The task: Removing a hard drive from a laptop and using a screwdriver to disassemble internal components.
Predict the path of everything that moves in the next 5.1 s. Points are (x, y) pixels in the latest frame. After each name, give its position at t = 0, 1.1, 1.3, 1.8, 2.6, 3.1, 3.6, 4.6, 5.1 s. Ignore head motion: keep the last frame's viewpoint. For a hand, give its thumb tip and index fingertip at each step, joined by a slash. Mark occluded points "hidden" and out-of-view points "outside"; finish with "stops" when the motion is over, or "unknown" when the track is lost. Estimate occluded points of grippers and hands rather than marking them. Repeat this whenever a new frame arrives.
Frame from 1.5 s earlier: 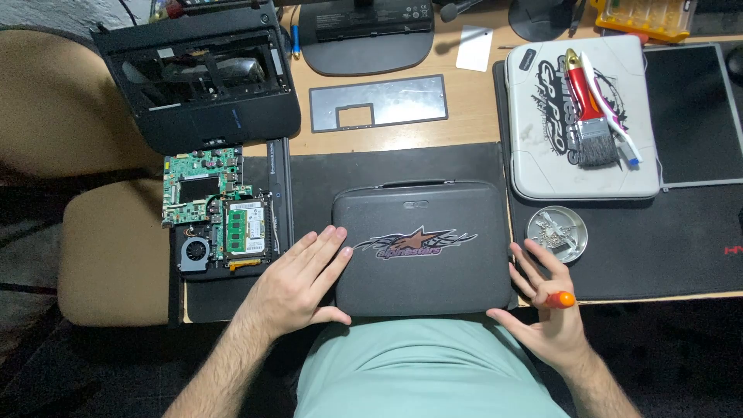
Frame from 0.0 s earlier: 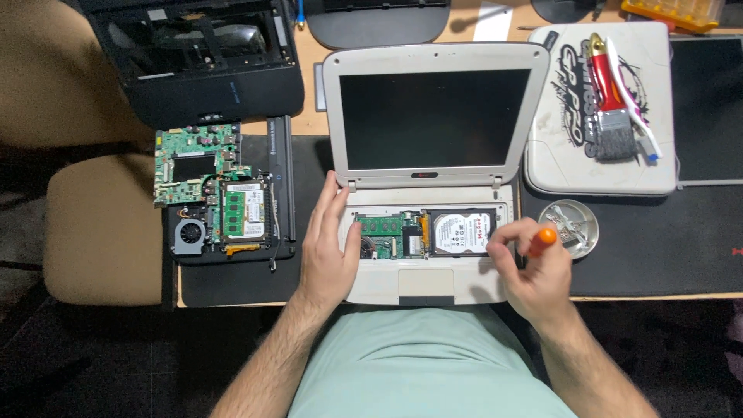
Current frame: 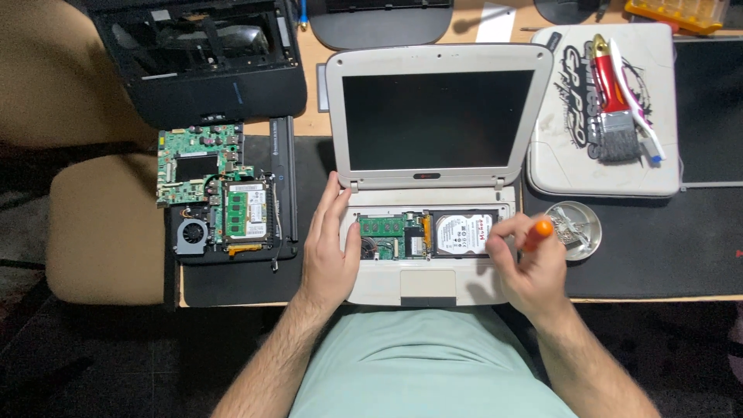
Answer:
orange-red screwdriver: (537, 235) (494, 226) (553, 210) (538, 209) (539, 202) (529, 194) (536, 197) (540, 191) (622, 219)
left hand: (353, 224)/(349, 190) (349, 230)/(343, 190) (345, 226)/(343, 193) (367, 228)/(351, 194) (369, 228)/(354, 196) (369, 230)/(355, 198) (371, 230)/(357, 201) stops
right hand: (490, 238)/(508, 249) (465, 231)/(519, 195) (541, 210)/(574, 195) (521, 207)/(550, 180) (525, 209)/(543, 189) (543, 187)/(525, 181) (541, 190)/(539, 176) (523, 196)/(537, 175) (657, 218)/(635, 199)

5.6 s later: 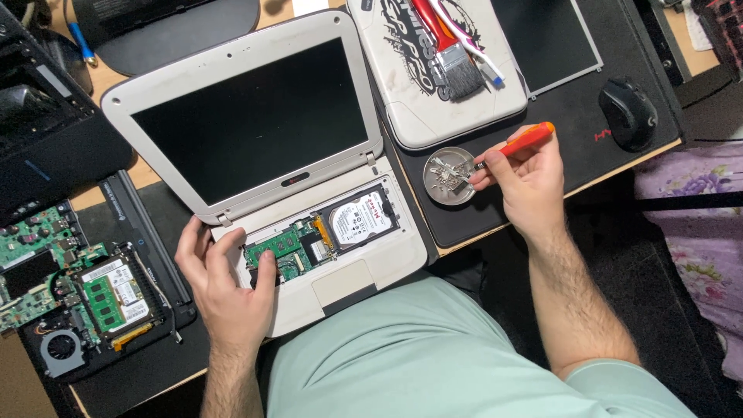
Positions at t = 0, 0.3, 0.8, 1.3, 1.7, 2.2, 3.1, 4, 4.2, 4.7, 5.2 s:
orange-red screwdriver: (514, 145) (525, 143) (429, 197) (424, 204) (409, 211) (417, 206) (417, 206) (425, 191) (474, 171) (505, 147) (410, 175)
left hand: (265, 254)/(242, 235) (265, 253)/(237, 234) (244, 274)/(224, 251) (255, 269)/(231, 248) (258, 268)/(234, 249) (256, 269)/(234, 250) (258, 269)/(238, 251) stops
right hand: (488, 151)/(513, 145) (503, 144)/(520, 144) (419, 207)/(440, 181) (409, 208)/(428, 182) (417, 210)/(408, 194) (430, 201)/(404, 195) (419, 212)/(416, 191) (436, 190)/(422, 172) (494, 164)/(489, 156) (487, 149)/(494, 149) (400, 181)/(412, 146)

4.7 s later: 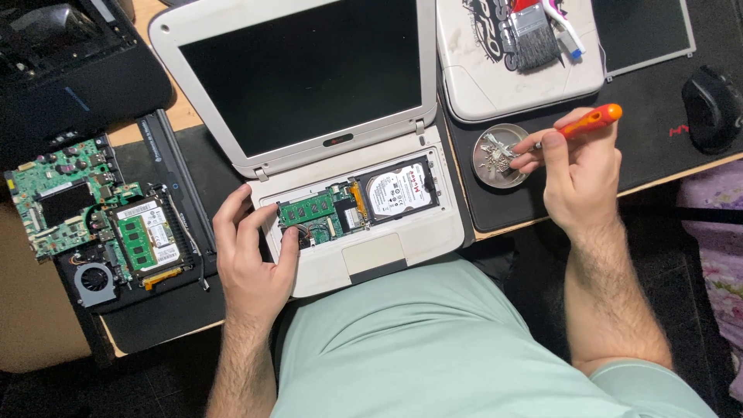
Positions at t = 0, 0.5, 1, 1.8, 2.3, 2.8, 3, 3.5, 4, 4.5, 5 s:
orange-red screwdriver: (577, 127) (463, 146) (459, 149) (456, 146) (458, 147) (456, 140) (456, 141) (547, 138) (570, 131) (428, 152) (372, 162)
right hand: (555, 127)/(562, 128) (449, 152)/(472, 114) (441, 150)/(462, 119) (474, 129)/(458, 130) (481, 127)/(451, 120) (469, 127)/(448, 123) (443, 158)/(449, 121) (568, 129)/(560, 126) (549, 129)/(565, 130) (411, 163)/(437, 111) (359, 172)/(364, 137)

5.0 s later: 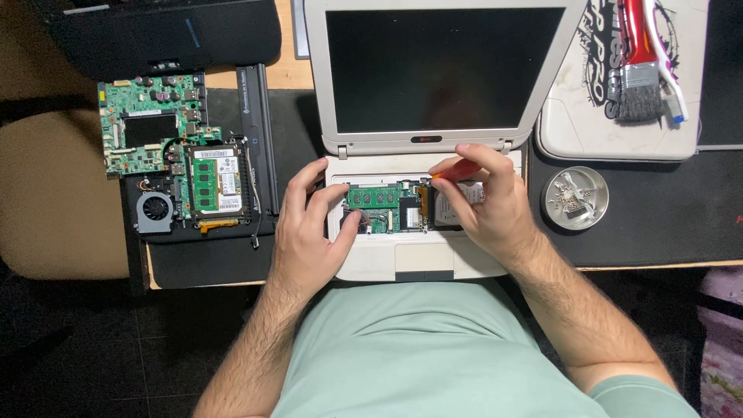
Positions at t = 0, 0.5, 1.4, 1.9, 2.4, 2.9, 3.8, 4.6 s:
orange-red screwdriver: (457, 171) (471, 172) (475, 166) (471, 171) (469, 174) (473, 165) (466, 161) (466, 157)
right hand: (437, 177)/(460, 145) (444, 170)/(475, 156) (446, 170)/(477, 151) (444, 173)/(471, 158) (442, 172)/(473, 160) (447, 167)/(486, 146) (442, 170)/(471, 138) (448, 163)/(472, 127)

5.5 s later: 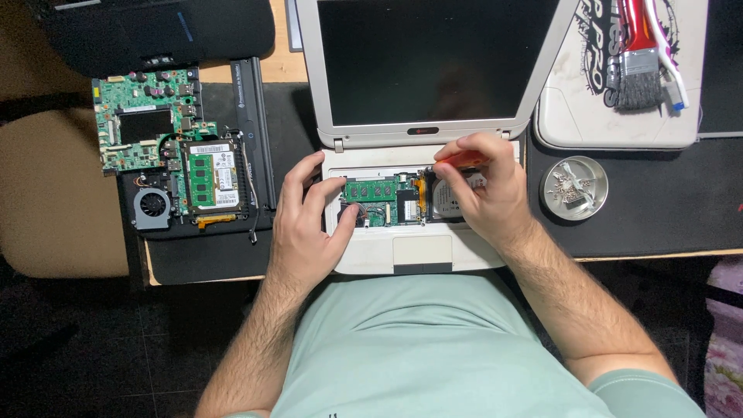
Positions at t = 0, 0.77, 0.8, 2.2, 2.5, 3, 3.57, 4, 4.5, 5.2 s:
orange-red screwdriver: (457, 160) (448, 152) (448, 153) (444, 157) (446, 150) (453, 158) (450, 149) (450, 150) (498, 164) (657, 178)
left hand: (353, 204)/(343, 181) (352, 205)/(342, 180) (352, 205)/(342, 180) (352, 205)/(342, 180) (369, 222)/(362, 203) (442, 256)/(430, 219) (443, 254)/(431, 218) (443, 257)/(433, 216) (439, 260)/(437, 214) (430, 242)/(424, 214)
right hand: (439, 162)/(463, 139) (461, 152)/(434, 133) (462, 153)/(434, 129) (463, 157)/(426, 125) (462, 145)/(424, 119) (444, 161)/(445, 138) (442, 159)/(440, 127) (442, 157)/(429, 125) (501, 168)/(488, 133) (616, 173)/(628, 176)

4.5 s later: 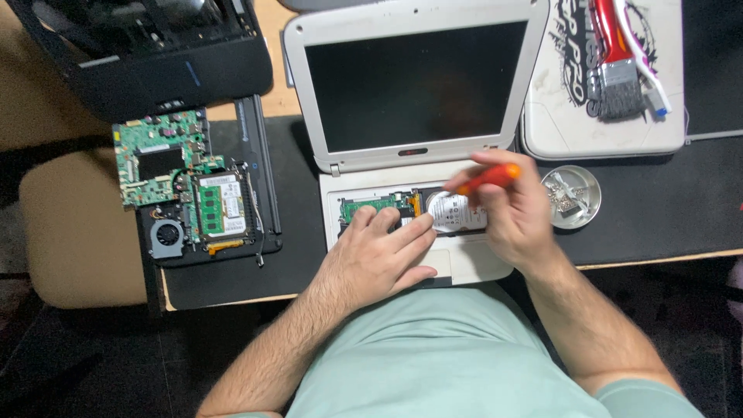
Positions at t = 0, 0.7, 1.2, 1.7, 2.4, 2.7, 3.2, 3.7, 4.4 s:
orange-red screwdriver: (483, 181) (647, 184) (608, 198) (489, 204) (542, 214) (503, 211) (515, 212) (531, 209) (734, 257)
hard drive with white label in black caddy: (455, 210) (455, 210) (455, 210) (455, 210) (455, 210) (454, 211) (455, 212) (462, 214) (664, 227)
left hand: (436, 275)/(433, 230) (427, 258)/(419, 231) (391, 226)/(391, 219) (400, 239)/(399, 240) (413, 244)/(409, 226) stops
right hand: (484, 185)/(472, 153) (606, 181)/(618, 183) (573, 198)/(567, 196) (466, 211)/(487, 172) (521, 214)/(530, 203) (485, 217)/(501, 205) (493, 198)/(501, 203) (492, 209)/(493, 178) (689, 232)/(720, 217)

